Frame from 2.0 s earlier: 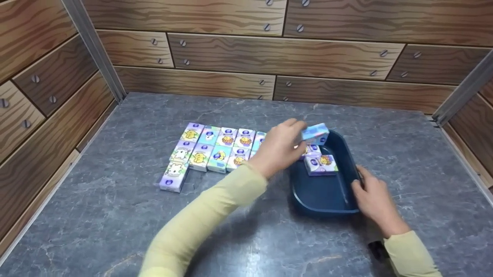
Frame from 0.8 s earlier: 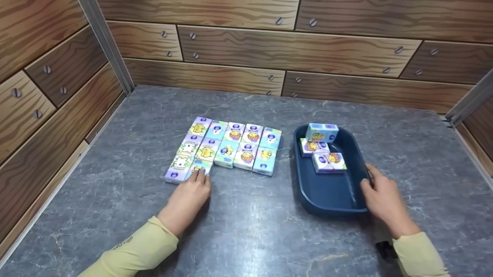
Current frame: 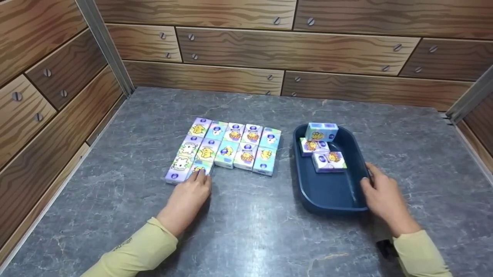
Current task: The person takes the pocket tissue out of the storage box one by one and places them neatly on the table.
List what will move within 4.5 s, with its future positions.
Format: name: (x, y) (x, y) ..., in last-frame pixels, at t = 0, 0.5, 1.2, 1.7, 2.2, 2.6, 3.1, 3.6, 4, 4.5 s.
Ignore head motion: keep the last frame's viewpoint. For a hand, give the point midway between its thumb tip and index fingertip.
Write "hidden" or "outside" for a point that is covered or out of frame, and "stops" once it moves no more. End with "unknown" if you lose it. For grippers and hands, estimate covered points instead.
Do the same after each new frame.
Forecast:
blue tissue pack with yellow cartoon: (322, 132) (322, 132) (322, 132) (331, 132) (329, 132) (329, 133) (324, 123) (273, 143) (229, 183) (221, 183)
left hand: (214, 183) (230, 184) (313, 143) (335, 127) (327, 133) (328, 135) (325, 127) (275, 148) (233, 190) (235, 199)

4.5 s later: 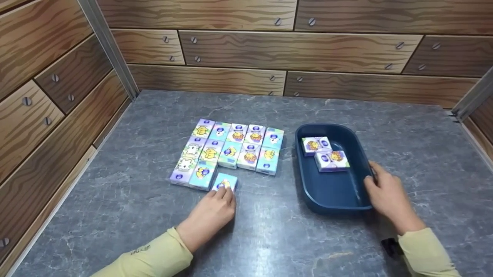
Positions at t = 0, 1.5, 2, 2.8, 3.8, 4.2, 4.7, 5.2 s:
blue tissue pack with yellow cartoon: (224, 184) (223, 173) stops
purple and white tissue pack: (332, 160) (332, 160) (332, 160) hidden (345, 165) (346, 167) (353, 155) (299, 151)
left hand: (238, 199) (236, 187) (256, 183) (369, 156) (348, 160) (349, 163) (353, 157) (298, 162)

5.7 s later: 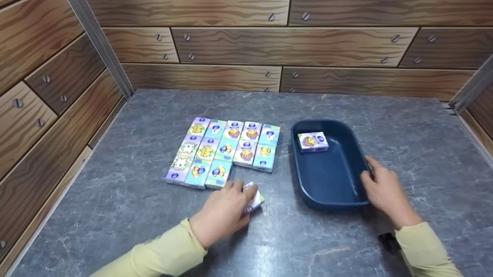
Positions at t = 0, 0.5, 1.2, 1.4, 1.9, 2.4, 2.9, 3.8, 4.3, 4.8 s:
purple and white tissue pack: (252, 198) (251, 201) (245, 200) (246, 192) (241, 172) hidden hidden (239, 175) stops
purple and white tissue pack: (313, 142) (313, 142) (313, 142) (313, 142) (313, 142) (313, 142) (313, 142) (323, 152) (328, 157) (333, 160)
left hand: (260, 204) (261, 209) (253, 215) (255, 205) (253, 183) (268, 180) (328, 145) (330, 145) (332, 151) (336, 155)

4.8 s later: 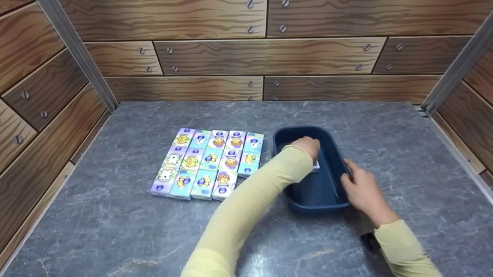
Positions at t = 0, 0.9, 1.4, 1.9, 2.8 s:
purple and white tissue pack: (314, 165) (308, 140) (251, 192) (247, 220) (247, 187)
left hand: (318, 160) (309, 139) (253, 191) (251, 221) (252, 198)

